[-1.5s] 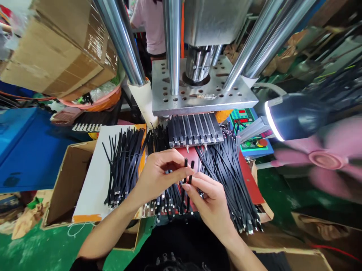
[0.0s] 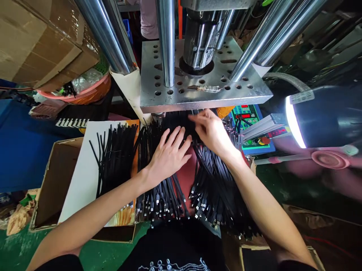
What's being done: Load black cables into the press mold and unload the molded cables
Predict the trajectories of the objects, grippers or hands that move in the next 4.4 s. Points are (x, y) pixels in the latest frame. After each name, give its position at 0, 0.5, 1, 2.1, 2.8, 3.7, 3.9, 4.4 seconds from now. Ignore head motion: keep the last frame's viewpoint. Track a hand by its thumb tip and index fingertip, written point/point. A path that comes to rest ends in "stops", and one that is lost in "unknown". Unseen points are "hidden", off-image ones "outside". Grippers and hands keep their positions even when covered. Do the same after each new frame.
pair of flat black cables: hidden hidden hidden (203, 227) (212, 234) (202, 202) (188, 182) (203, 135)
left hand: (189, 154)/(191, 137) (184, 113)/(183, 111) (158, 262)/(168, 250) (199, 230)/(206, 234) (215, 259)/outside (218, 204)/(211, 212) (197, 148)/(192, 158) (196, 135)/(200, 125)
right hand: (194, 124)/(187, 123) (189, 103)/(182, 101) (175, 246)/(180, 248) (214, 227)/(204, 230) (213, 257)/(201, 237) (193, 207)/(197, 220) (181, 217)/(191, 228) (195, 122)/(204, 129)

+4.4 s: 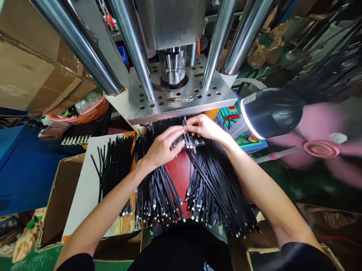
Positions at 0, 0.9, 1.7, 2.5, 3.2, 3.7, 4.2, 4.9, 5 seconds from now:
pair of flat black cables: (188, 139) (188, 128) stops
pair of flat black cables: hidden hidden hidden (186, 218) outside (211, 235) (194, 214) (195, 197) (188, 183)
left hand: (182, 139)/(185, 130) (190, 138)/(186, 124) (161, 256)/(168, 244) (190, 230)/(196, 242) (211, 241)/(213, 248) (210, 259)/outside (208, 206)/(208, 214) (202, 183)/(204, 188) (193, 159)/(193, 165)
right hand: (178, 128)/(190, 133) (195, 128)/(186, 122) (178, 225)/(179, 242) (210, 256)/(209, 265) outside (211, 258)/(205, 251) (193, 224)/(191, 242) (188, 202)/(194, 215) (184, 208)/(195, 221)

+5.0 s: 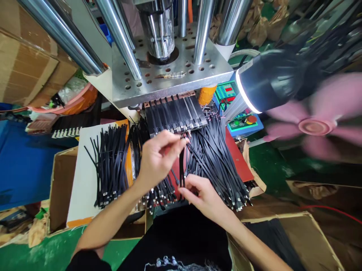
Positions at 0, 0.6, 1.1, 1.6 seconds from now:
pair of flat black cables: (182, 166) (195, 114) (196, 110) (192, 110)
left hand: (186, 141)/(186, 146) (185, 116)/(188, 106) (198, 136)/(198, 120) (194, 110)/(188, 99)
right hand: (179, 189)/(190, 200) (188, 104)/(201, 113) (190, 103)/(191, 104) (197, 103)/(188, 98)

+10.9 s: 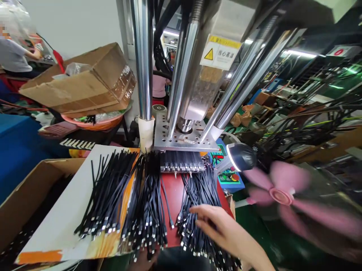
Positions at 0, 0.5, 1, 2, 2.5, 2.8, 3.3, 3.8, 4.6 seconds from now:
bunch of molded black cables: (181, 160) (181, 160) (175, 159) (174, 259) (167, 257) (127, 188) (117, 183) stops
pair of flat black cables: hidden hidden hidden hidden hidden hidden hidden (157, 198) (201, 224)
right hand: (197, 226)/(189, 217) (185, 154)/(182, 148) (189, 153)/(187, 155) (275, 265)/outside (173, 258)/(158, 247) (110, 191)/(115, 189) (148, 219)/(152, 222) (200, 212)/(205, 216) (209, 220)/(208, 227)

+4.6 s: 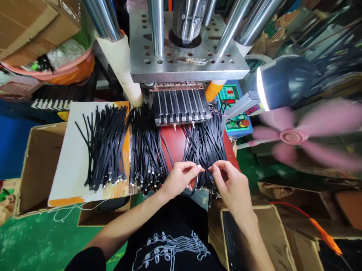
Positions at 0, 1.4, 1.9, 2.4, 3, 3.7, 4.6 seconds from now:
pair of flat black cables: (202, 172) (180, 163) (167, 159) (165, 111) (162, 106) stops
left hand: (205, 166)/(204, 175) (184, 160)/(181, 161) (172, 138)/(170, 144) (156, 100)/(157, 93) (163, 131)/(166, 118) (164, 100)/(163, 96) (176, 167)/(181, 172)
right hand: (212, 168)/(210, 172) (179, 169)/(172, 168) (165, 171)/(174, 179) (158, 104)/(172, 112) (157, 96)/(160, 96) (169, 92)/(163, 91) (202, 169)/(204, 174)

